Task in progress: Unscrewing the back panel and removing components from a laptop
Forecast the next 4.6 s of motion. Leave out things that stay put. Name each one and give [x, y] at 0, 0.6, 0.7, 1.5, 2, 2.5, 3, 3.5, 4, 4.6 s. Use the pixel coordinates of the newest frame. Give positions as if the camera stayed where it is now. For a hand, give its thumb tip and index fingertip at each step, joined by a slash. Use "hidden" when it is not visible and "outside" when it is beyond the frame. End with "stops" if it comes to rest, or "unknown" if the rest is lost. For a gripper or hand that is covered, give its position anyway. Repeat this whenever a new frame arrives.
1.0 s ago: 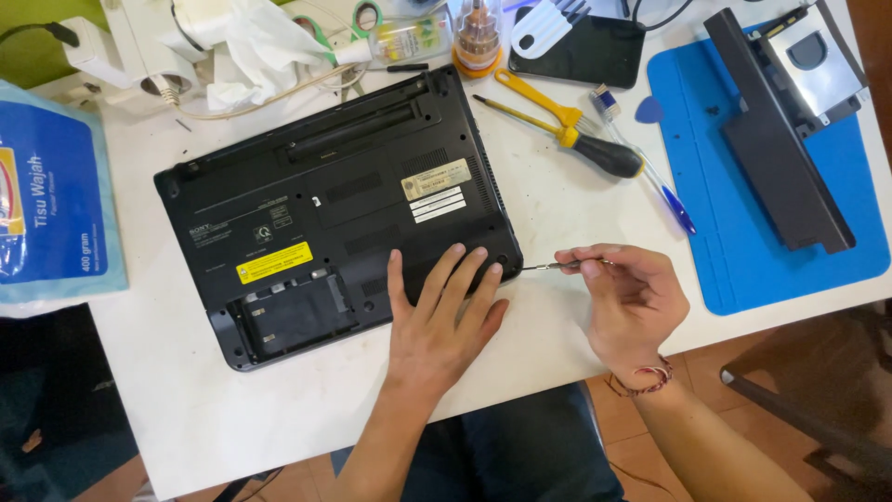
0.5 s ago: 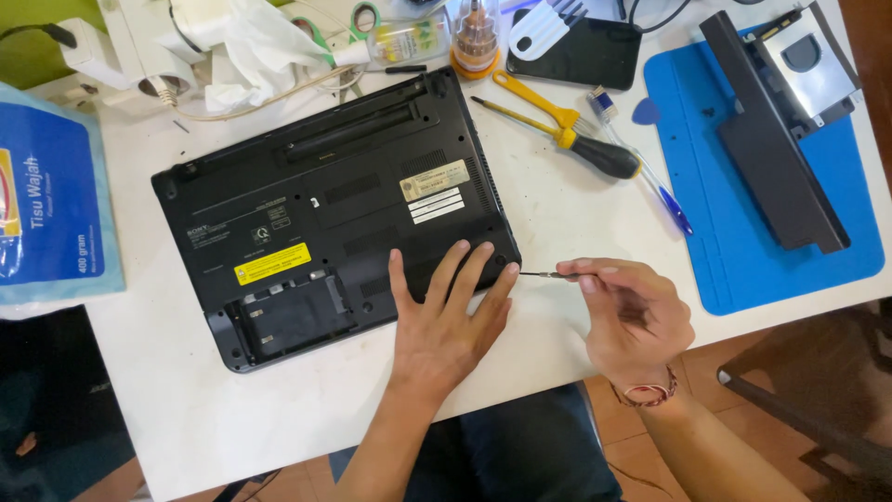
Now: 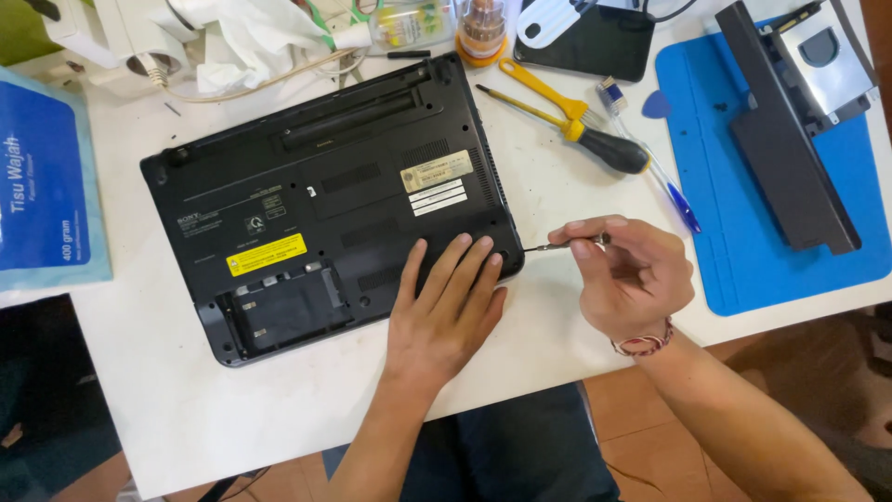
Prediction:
small metal precision screwdriver: [569, 244] [550, 260] [551, 260] [552, 260] [551, 260] [538, 269] [530, 271] [534, 264] stops
left hand: [504, 284]/[502, 260] [497, 278]/[501, 260] [495, 275]/[500, 260] [494, 276]/[498, 259] [495, 277]/[499, 260] [493, 277]/[497, 260] [488, 280]/[496, 260] stops
right hand: [582, 239]/[614, 226] [561, 256]/[580, 251] [564, 258]/[582, 251] [563, 259]/[582, 254] [560, 263]/[574, 258] [537, 275]/[534, 279] [532, 276]/[526, 269] [528, 264]/[543, 262] [532, 263]/[535, 257] [529, 263]/[534, 254]

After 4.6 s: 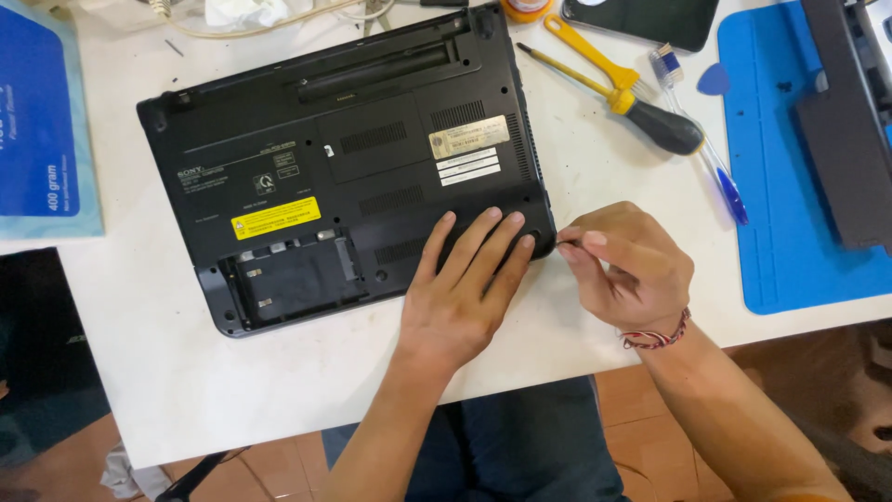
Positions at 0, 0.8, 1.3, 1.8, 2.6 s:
small metal precision screwdriver: [574, 243] [573, 239] [570, 247] [573, 245] [609, 179]
right hand: [568, 245]/[580, 235] [574, 241]/[583, 229] [559, 246]/[570, 237] [565, 247]/[568, 244] [590, 158]/[590, 151]

